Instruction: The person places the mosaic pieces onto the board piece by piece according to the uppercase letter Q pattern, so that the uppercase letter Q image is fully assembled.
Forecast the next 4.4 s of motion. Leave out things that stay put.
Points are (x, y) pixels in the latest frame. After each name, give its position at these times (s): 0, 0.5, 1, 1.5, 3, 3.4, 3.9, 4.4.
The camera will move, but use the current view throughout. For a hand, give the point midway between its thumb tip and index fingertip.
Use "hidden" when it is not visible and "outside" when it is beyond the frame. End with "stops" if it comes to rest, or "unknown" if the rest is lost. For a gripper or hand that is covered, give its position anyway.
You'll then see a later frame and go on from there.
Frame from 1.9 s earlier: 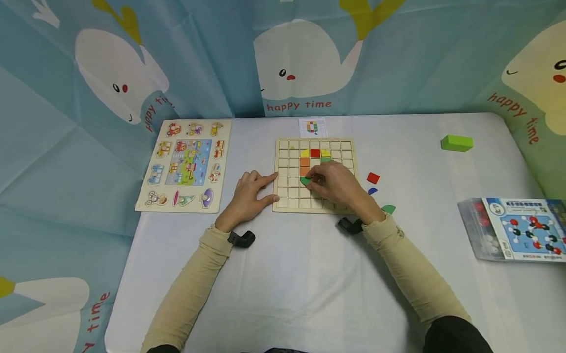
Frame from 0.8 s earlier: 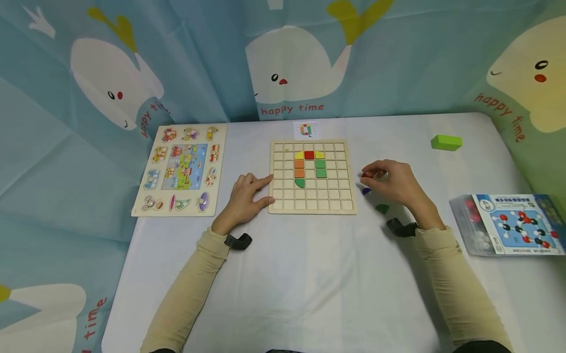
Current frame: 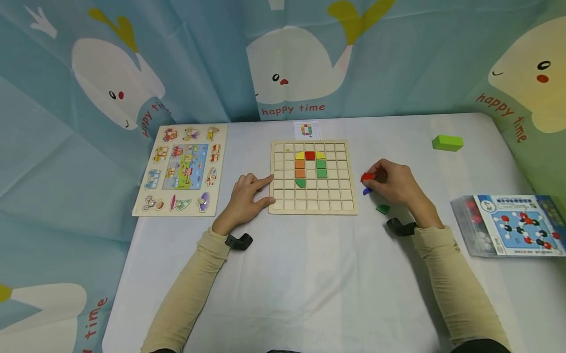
red square mosaic piece: (368, 176) (368, 175) (347, 172) (325, 174) (311, 183) stops
right hand: (379, 180) (377, 175) (360, 171) (338, 175) (324, 186) (334, 183) (380, 190) (394, 209)

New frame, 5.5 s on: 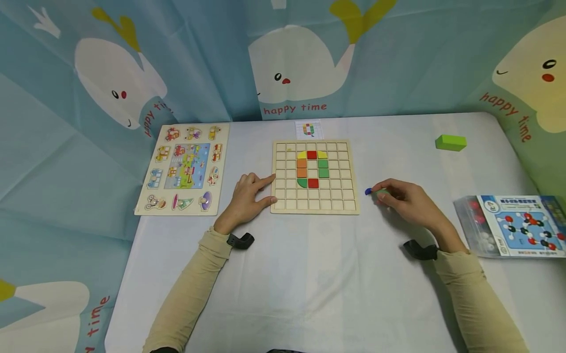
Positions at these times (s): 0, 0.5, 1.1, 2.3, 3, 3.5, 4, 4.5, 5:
green quarter-circle mosaic piece: (381, 194) (377, 189) (369, 181) (331, 180) (324, 182) stops
right hand: (387, 193) (380, 188) (376, 181) (342, 182) (334, 184) (336, 183) (354, 179) (382, 190) (382, 194)

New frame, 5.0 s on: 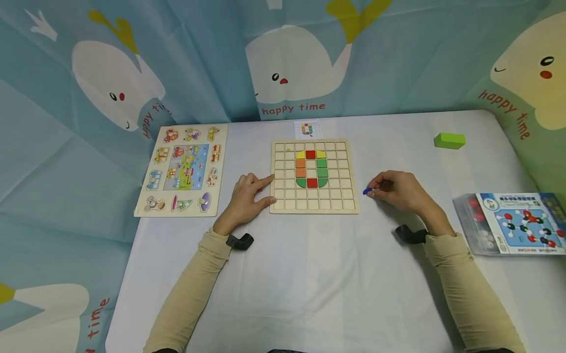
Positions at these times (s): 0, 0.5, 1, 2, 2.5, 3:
blue semicircle mosaic piece: (368, 191) (364, 197) (363, 196) (346, 189) (326, 191) (323, 192)
right hand: (381, 193) (378, 199) (376, 199) (358, 193) (339, 196) (335, 197)

